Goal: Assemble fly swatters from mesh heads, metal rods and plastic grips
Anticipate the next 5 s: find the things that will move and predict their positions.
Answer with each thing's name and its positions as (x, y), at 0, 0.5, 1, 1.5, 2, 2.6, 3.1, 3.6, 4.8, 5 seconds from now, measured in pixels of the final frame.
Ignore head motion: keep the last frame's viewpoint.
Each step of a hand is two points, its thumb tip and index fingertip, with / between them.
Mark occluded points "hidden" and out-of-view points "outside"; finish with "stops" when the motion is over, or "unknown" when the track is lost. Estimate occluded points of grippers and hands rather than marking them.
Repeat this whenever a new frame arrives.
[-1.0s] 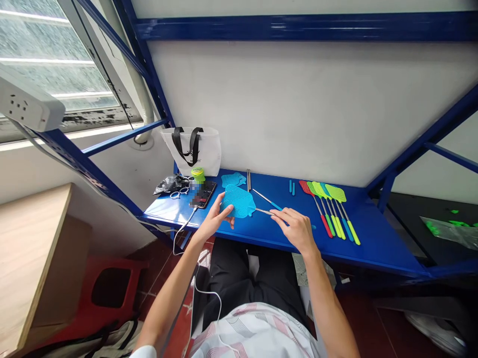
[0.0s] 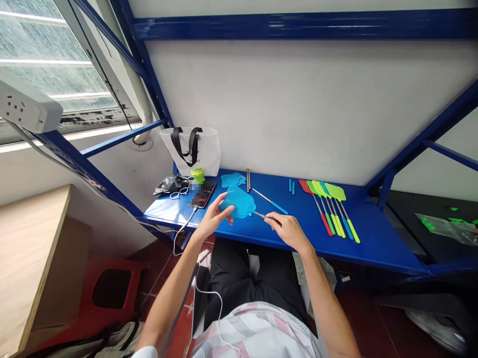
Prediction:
blue mesh swatter head: (239, 202) (244, 198) (263, 188) (245, 183) (255, 184) stops
metal rod with blue grip: (274, 221) (275, 219) (275, 217) (256, 211) stops
blue mesh swatter head: (246, 211) (246, 211) (246, 211) (243, 218) (243, 220) (234, 213) (231, 217) (229, 193) (235, 194) (233, 196)
metal rod with blue grip: (270, 202) (270, 202) (270, 202) (270, 202) (272, 203) (282, 210) (282, 210) (279, 209) (283, 212) (282, 216)
left hand: (235, 206)/(231, 193) (232, 202)/(232, 190) (245, 220)/(243, 220) (240, 223)/(239, 208) (243, 225)/(243, 210) (238, 222)/(230, 204) (237, 217)/(227, 210) (226, 199)/(221, 195) (233, 202)/(225, 183) (236, 206)/(226, 183)
right hand: (265, 219)/(262, 221) (270, 214)/(265, 214) (269, 211)/(266, 203) (253, 207)/(248, 198) (271, 204)/(268, 200) (282, 212)/(282, 209) (281, 210)/(276, 209) (278, 206)/(275, 211) (276, 210)/(274, 210) (270, 213)/(268, 211)

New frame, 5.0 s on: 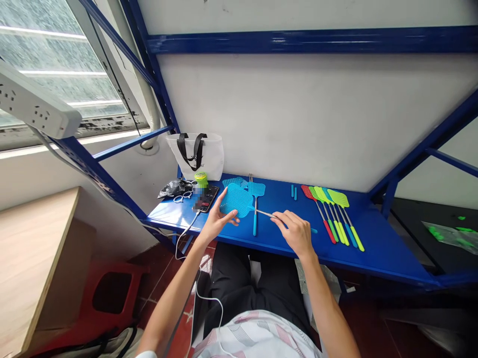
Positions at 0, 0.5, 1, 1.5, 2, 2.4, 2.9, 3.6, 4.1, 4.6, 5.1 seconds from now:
blue mesh swatter head: (238, 200) (237, 198) (239, 197) (238, 198) (240, 198) (241, 198) (242, 199) (242, 191) (271, 190) stops
metal rod with blue grip: (285, 221) (279, 223) (277, 223) (276, 226) (274, 228) (275, 226) (273, 229) (269, 226) (269, 215) stops
left hand: (238, 210)/(229, 188) (236, 209)/(226, 188) (238, 208)/(229, 191) (238, 208)/(228, 190) (238, 209)/(231, 192) (240, 209)/(231, 191) (240, 211)/(231, 191) (234, 207)/(223, 188) (243, 221)/(246, 213) stops
right hand: (272, 218)/(270, 216) (267, 220)/(264, 219) (267, 219)/(265, 217) (264, 220)/(262, 222) (267, 219)/(261, 227) (264, 219)/(262, 219) (264, 219)/(260, 227) (266, 224)/(274, 237) (268, 215)/(272, 225) (280, 213)/(281, 223) (278, 217)/(274, 211)

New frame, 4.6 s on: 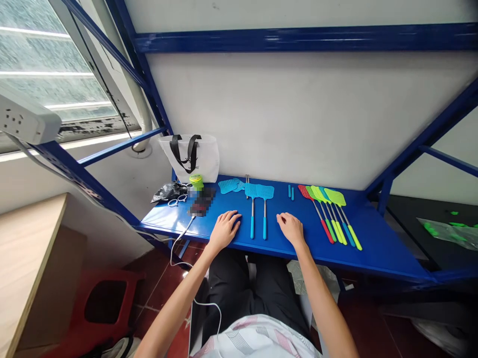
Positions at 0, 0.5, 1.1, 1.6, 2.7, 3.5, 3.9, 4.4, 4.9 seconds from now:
right hand: (278, 214)/(279, 224) (275, 218)/(271, 213) stops

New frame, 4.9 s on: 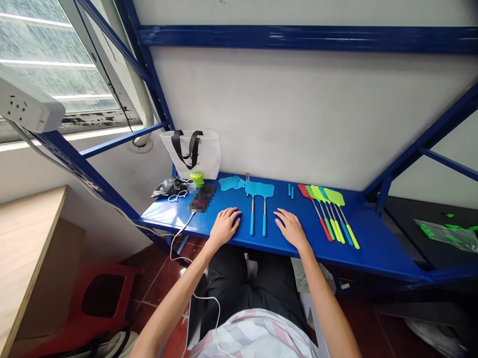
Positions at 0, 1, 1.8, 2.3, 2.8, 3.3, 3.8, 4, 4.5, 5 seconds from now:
blue mesh swatter head: (252, 188) (252, 188) (252, 188) (246, 190) (247, 178) (263, 182) (231, 195) (227, 193) (141, 185) (166, 186)
metal rod with blue grip: (252, 215) (252, 215) (252, 215) (249, 218) (251, 216) (270, 226) (256, 226) (253, 229) (237, 215) (257, 215)
left hand: (239, 219)/(243, 213) (239, 218)/(243, 213) (256, 233)/(258, 222) (257, 243)/(253, 230) (259, 247)/(256, 231) (270, 266)/(267, 246) (248, 214)/(252, 219) (244, 211)/(248, 216) (166, 186)/(171, 193) (199, 190)/(207, 197)
right hand: (277, 219)/(272, 213) (277, 219)/(272, 213) (277, 219)/(272, 212) (277, 219)/(271, 213) (276, 215)/(270, 210) (266, 213)/(261, 215) (249, 222)/(245, 230) (248, 223)/(249, 234) (278, 229)/(283, 239) (295, 229)/(293, 230)

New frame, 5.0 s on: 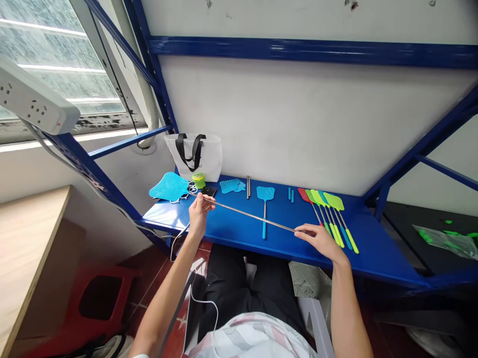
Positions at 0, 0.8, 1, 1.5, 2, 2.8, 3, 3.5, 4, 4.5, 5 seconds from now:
blue mesh swatter head: (170, 187) (217, 210) (220, 203) (222, 202) (217, 203) (162, 190) (165, 190) (164, 194) (215, 209) (225, 207) (224, 206)
metal rod with blue grip: (258, 218) (266, 231) (265, 227) (265, 226) (263, 228) (263, 211) (264, 211) (264, 211) (271, 224) (267, 228) (266, 230)
left hand: (202, 192)/(209, 199) (256, 221)/(265, 225) (249, 215)/(258, 217) (247, 212)/(253, 218) (246, 213)/(255, 223) (190, 191)/(200, 198) (194, 190)/(205, 197) (193, 193)/(205, 201) (246, 215)/(257, 216) (253, 218)/(261, 216) (250, 217)/(260, 219)
right hand: (295, 232)/(293, 234) (253, 225)/(248, 227) (258, 223)/(253, 221) (259, 226)/(257, 223) (255, 226)/(253, 228) (301, 220)/(301, 221) (304, 220)/(304, 221) (305, 219)/(304, 220) (265, 222)/(263, 227) (257, 224)/(251, 222) (253, 226)/(250, 225)

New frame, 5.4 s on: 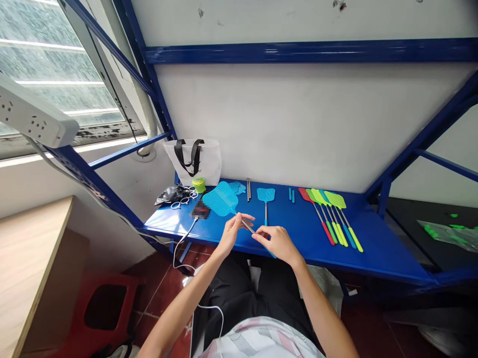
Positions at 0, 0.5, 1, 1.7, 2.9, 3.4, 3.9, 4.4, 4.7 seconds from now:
blue mesh swatter head: (221, 199) (244, 194) (249, 193) (245, 193) stops
metal rod with blue grip: (255, 235) (260, 234) (249, 221) stops
blue mesh swatter head: (266, 194) (266, 194) (266, 194) (267, 195) (180, 200) (164, 198) (174, 200) (202, 207) (215, 213)
metal rod with blue grip: (266, 220) (266, 220) (266, 220) (271, 229) (269, 215) (265, 210) (256, 213) (259, 220) (259, 229)
left hand: (242, 213)/(253, 219) (253, 222)/(259, 222) (251, 225)/(250, 214) (253, 233)/(254, 220) (202, 202)/(210, 204) (188, 199)/(196, 201) (205, 201)/(213, 204) (235, 212)/(242, 215) (250, 223)/(258, 223)
right hand: (253, 233)/(255, 238) (256, 229)/(260, 238) (249, 214)/(250, 221) (269, 215)/(271, 223) (276, 219)/(272, 220) (308, 217)/(304, 217) (293, 217)/(287, 217) (266, 223)/(263, 223) (255, 227)/(252, 228)

